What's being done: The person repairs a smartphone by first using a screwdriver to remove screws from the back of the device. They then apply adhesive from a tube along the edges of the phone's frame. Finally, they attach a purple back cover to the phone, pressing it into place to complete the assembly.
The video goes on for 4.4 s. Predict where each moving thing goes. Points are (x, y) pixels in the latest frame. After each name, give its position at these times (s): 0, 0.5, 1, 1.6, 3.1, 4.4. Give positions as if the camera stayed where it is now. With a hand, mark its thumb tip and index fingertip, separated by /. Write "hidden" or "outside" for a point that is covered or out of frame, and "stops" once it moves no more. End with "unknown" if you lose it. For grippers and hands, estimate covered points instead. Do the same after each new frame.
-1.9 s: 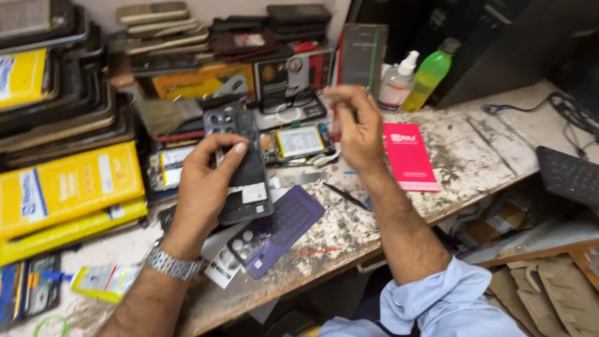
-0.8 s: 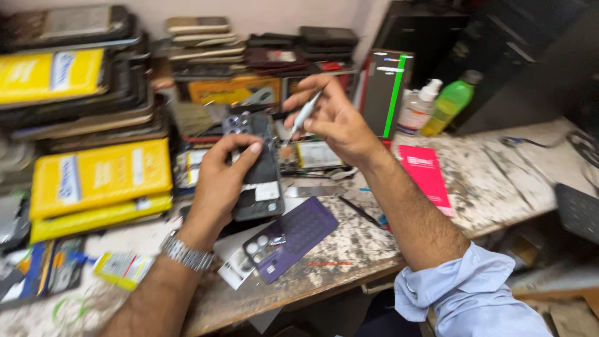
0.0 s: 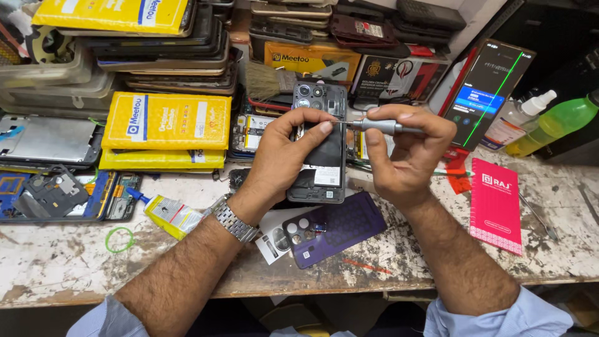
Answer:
silver precision screwdriver: (382, 125) (381, 129) (562, 77) (540, 102) hidden (491, 130)
left hand: (328, 127)/(333, 123) (329, 128)/(334, 126) (330, 117)/(333, 114) (330, 119)/(333, 115) (321, 117)/(321, 115) (323, 116)/(325, 113)
right hand: (373, 130)/(407, 119) (367, 136)/(399, 120) (536, 69)/(572, 51) (517, 87)/(515, 89) (454, 143)/(485, 114) (474, 124)/(482, 117)

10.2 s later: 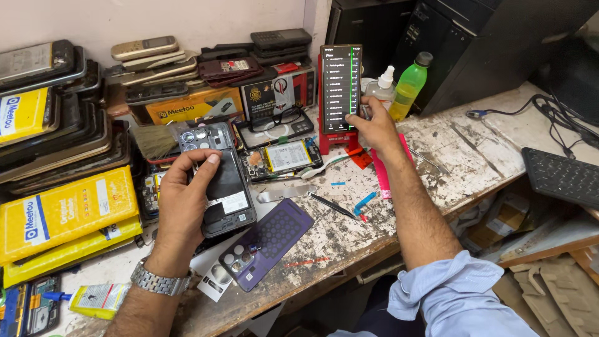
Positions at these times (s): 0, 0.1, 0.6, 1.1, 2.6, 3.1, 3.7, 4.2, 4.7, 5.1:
black smartphone with open back: (217, 179) (217, 178) (217, 179) (217, 179) (215, 182) (211, 183) (211, 183) (205, 175) (207, 174) (180, 158)
silver precision screwdriver: (366, 110) (366, 110) (367, 111) hidden (268, 116) (256, 144) (253, 148) (284, 119) (283, 117) (262, 138)
left hand: (215, 160)/(218, 155) (215, 160)/(218, 155) (215, 160)/(219, 155) (215, 160)/(218, 156) (218, 166)/(224, 162) (213, 167)/(220, 162) (212, 168)/(218, 163) (212, 168)/(213, 150) (212, 169)/(214, 152) (187, 169)/(171, 133)
right hand: (349, 116)/(357, 101) (349, 117)/(357, 101) (350, 108)/(355, 103) (368, 98)/(359, 99) (264, 119)/(281, 86) (246, 153)/(261, 126) (244, 159)/(255, 133) (276, 126)/(302, 107) (278, 121)/(304, 103) (256, 142)/(269, 120)

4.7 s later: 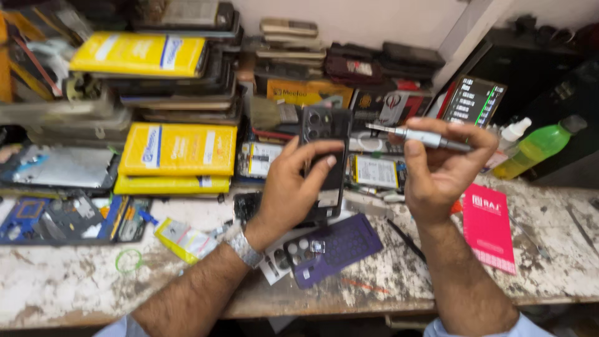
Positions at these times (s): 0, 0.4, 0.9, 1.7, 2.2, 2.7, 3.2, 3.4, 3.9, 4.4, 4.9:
black smartphone with open back: (323, 164) (297, 138) (284, 128) (284, 131) (286, 135) (286, 132) (287, 134) (285, 133) (297, 144) (310, 159) (308, 163)
silver precision screwdriver: (421, 138) (388, 149) (358, 168) (347, 173) (338, 174) (334, 176) (333, 177) (335, 178) (336, 181) (343, 179) hidden
left hand: (329, 161)/(338, 146) (299, 151)/(298, 113) (291, 148)/(286, 104) (291, 148)/(287, 105) (292, 151)/(288, 108) (292, 151)/(288, 107) (293, 152)/(288, 107) (292, 150)/(288, 107) (296, 154)/(292, 115) (301, 150)/(295, 150) (297, 135)/(298, 139)
right hand: (413, 139)/(452, 132) (378, 151)/(405, 135) (351, 173)/(366, 156) (340, 176)/(353, 163) (337, 177)/(343, 164) (336, 176)/(331, 162) (334, 181)/(330, 167) (333, 184)/(332, 169) (330, 185)/(330, 170) (336, 178)/(336, 169) (318, 262)/(318, 243)

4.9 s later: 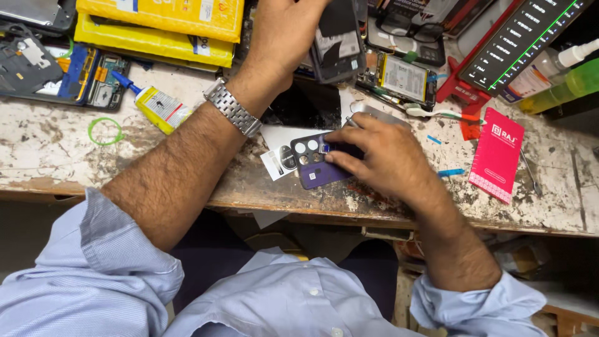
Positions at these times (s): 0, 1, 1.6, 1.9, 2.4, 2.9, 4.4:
black smartphone with open back: (335, 37) (353, 46) (373, 74) (377, 74) (380, 69) (366, 74) (372, 101)
silver precision screwdriver: hidden hidden (466, 90) (459, 91) (456, 84) (486, 84) (455, 83)
small SIM card tray: (325, 148) hidden (441, 49) (434, 55) (430, 50) (431, 60) hidden
left hand: outside (371, 7)/outside (390, 49)/outside (390, 54)/outside (390, 56)/outside (386, 44)/(400, 18) (394, 76)/(414, 34)
right hand: (328, 160)/(330, 141) (380, 138)/(378, 129) (462, 57)/(482, 50) (450, 61)/(468, 54) (444, 58)/(457, 53) (449, 70)/(464, 66) (444, 89)/(461, 54)

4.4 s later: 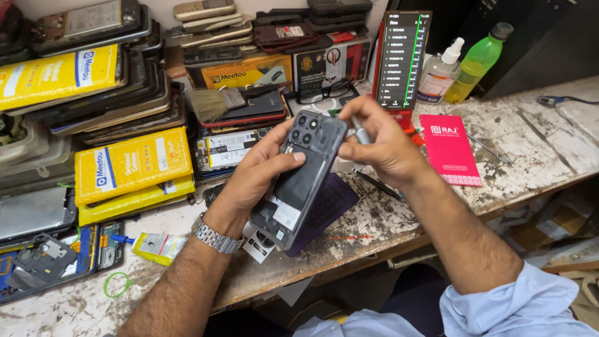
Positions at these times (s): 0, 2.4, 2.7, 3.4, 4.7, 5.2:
black smartphone with open back: (299, 178) hidden (247, 140) (282, 161) (285, 151) (285, 143)
silver precision screwdriver: (360, 132) (406, 143) stops
purple phone back cover: (328, 208) (313, 213) (309, 213) (311, 160) (381, 112) (341, 126)
right hand: (341, 149)/(343, 118) (338, 204)/(327, 193) (348, 205)/(334, 195) (323, 163)/(323, 130) (404, 120)/(392, 101) (383, 120)/(356, 99)

